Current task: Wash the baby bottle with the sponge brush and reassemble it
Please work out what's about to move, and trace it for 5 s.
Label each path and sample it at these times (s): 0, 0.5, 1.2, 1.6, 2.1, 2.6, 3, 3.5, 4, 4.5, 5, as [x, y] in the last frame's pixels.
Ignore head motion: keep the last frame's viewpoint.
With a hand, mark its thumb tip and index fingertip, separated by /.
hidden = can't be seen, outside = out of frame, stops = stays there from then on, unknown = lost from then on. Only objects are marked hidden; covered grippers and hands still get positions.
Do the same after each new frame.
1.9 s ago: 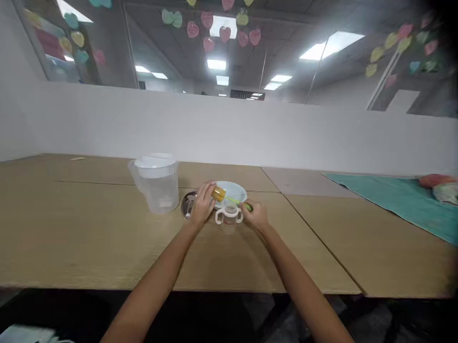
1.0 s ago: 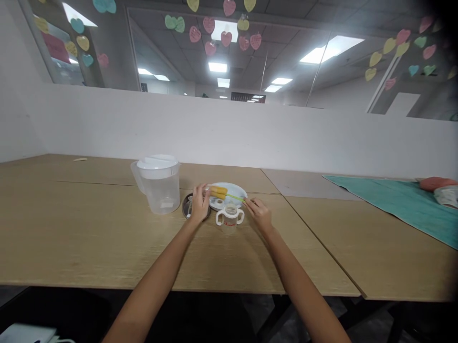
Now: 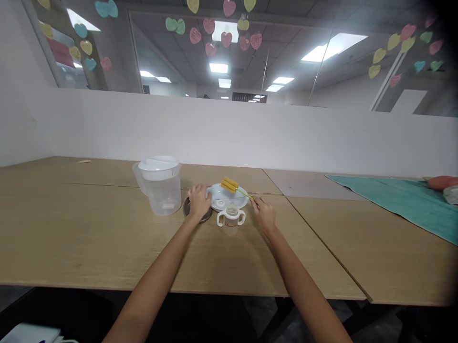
yellow sponge brush with green handle: [240, 191] [246, 187] [238, 197] [238, 197] [239, 196] [240, 198] [233, 202] [232, 201] [231, 197] [230, 198] [239, 193]
clear silicone nipple: [231, 204] [229, 197] [212, 191] [198, 200] hidden hidden hidden hidden hidden hidden hidden
white bottle collar ring: [220, 204] [220, 204] [220, 204] [220, 204] [220, 204] [220, 204] [215, 204] [214, 201] [209, 197] [207, 193] [197, 196]
left hand: [209, 192]/[211, 186] [230, 199]/[233, 198] [210, 190]/[210, 187] [200, 198]/[201, 198] [201, 205]/[201, 202] [202, 199]/[204, 196] [209, 202]/[212, 200] [213, 203]/[213, 197] [211, 200]/[208, 189] [209, 198]/[204, 188] [199, 198]/[197, 189]
right hand: [252, 199]/[251, 198] [257, 196]/[255, 196] [252, 202]/[251, 204] [252, 202]/[252, 204] [253, 201]/[252, 204] [251, 201]/[250, 202] [244, 203]/[245, 208] [246, 203]/[242, 206] [248, 201]/[244, 201] [246, 202]/[242, 202] [255, 200]/[251, 200]

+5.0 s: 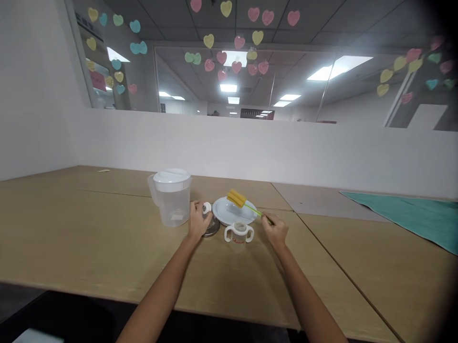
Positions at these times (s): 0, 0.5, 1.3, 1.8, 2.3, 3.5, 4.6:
yellow sponge brush with green handle: [249, 207] [249, 209] [250, 202] [255, 198] [248, 208] [264, 209] [264, 228]
baby bottle with white handles: [239, 234] [239, 234] [239, 234] [240, 230] [219, 210] [210, 204] [245, 236]
white bottle collar ring: [207, 208] [211, 218] [209, 221] stops
left hand: [209, 210]/[207, 201] [212, 221]/[212, 214] [232, 224]/[231, 212] [247, 237]/[240, 220] [229, 213]/[220, 199] [216, 210]/[227, 203] [248, 243]/[246, 221]
right hand: [265, 215]/[261, 215] [265, 217]/[261, 216] [260, 213]/[258, 221] [264, 209]/[260, 216] [261, 209]/[260, 218] [277, 210]/[278, 220] [260, 207]/[260, 209]

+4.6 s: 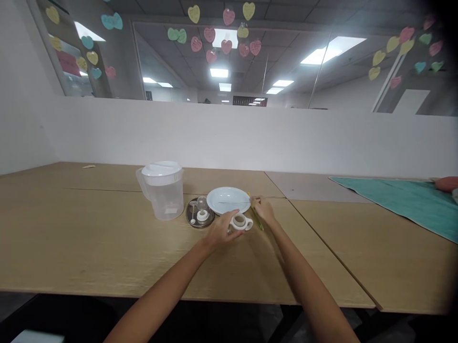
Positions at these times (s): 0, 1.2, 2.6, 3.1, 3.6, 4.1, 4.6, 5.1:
bottle straw with white weight: [193, 214] [195, 210] [217, 207] stops
thin wire straw brush: [229, 202] [234, 170] [222, 194] [223, 193] [228, 194] [226, 194] [215, 197] [216, 199]
left hand: [242, 232]/[239, 210] [199, 207]/[197, 213] [222, 206]/[225, 207] [222, 205]/[224, 206] [222, 205]/[225, 207] [223, 205]/[225, 207] [220, 205]/[222, 206] [220, 205]/[221, 206]
right hand: [253, 196]/[253, 199] [245, 163]/[238, 170] [221, 176]/[226, 192] [221, 176]/[225, 192] [230, 172]/[233, 188] [226, 173]/[230, 190] [210, 188]/[214, 193] [212, 193]/[217, 198]

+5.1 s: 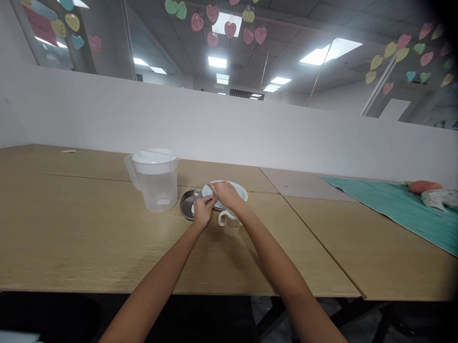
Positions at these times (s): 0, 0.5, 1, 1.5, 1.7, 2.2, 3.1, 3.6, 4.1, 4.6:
bottle straw with white weight: [212, 198] [211, 199] [210, 199] [209, 197] [212, 197] [215, 200] [216, 204] [216, 197] [197, 199] hidden
thin wire straw brush: [213, 192] [209, 192] [211, 195] [212, 190] [215, 187] [227, 175] [235, 190] hidden hidden hidden
left hand: [216, 198]/[217, 199] [213, 199]/[216, 203] [214, 200]/[215, 204] [215, 198]/[217, 200] [217, 197]/[219, 199] [220, 199]/[221, 200] [222, 202]/[222, 203] [221, 200]/[221, 203] [199, 197]/[204, 193] [200, 205]/[202, 203]
right hand: [209, 186]/[213, 191] [204, 184]/[208, 195] [208, 192]/[214, 197] [211, 186]/[216, 191] [215, 180]/[219, 187] [231, 164]/[237, 180] [244, 189]/[250, 192] [219, 203]/[215, 199] [224, 191]/[223, 191] [222, 192]/[223, 195]

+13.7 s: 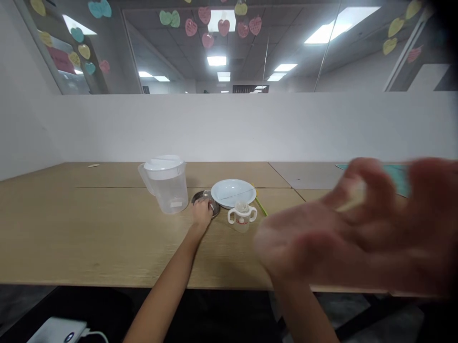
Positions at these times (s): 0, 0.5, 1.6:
left hand: [211, 203]/[213, 205] [233, 188]/[234, 182] [237, 197]/[233, 182]
right hand: [284, 182]/[313, 149] [247, 180]/[237, 179] [240, 189]/[244, 181]

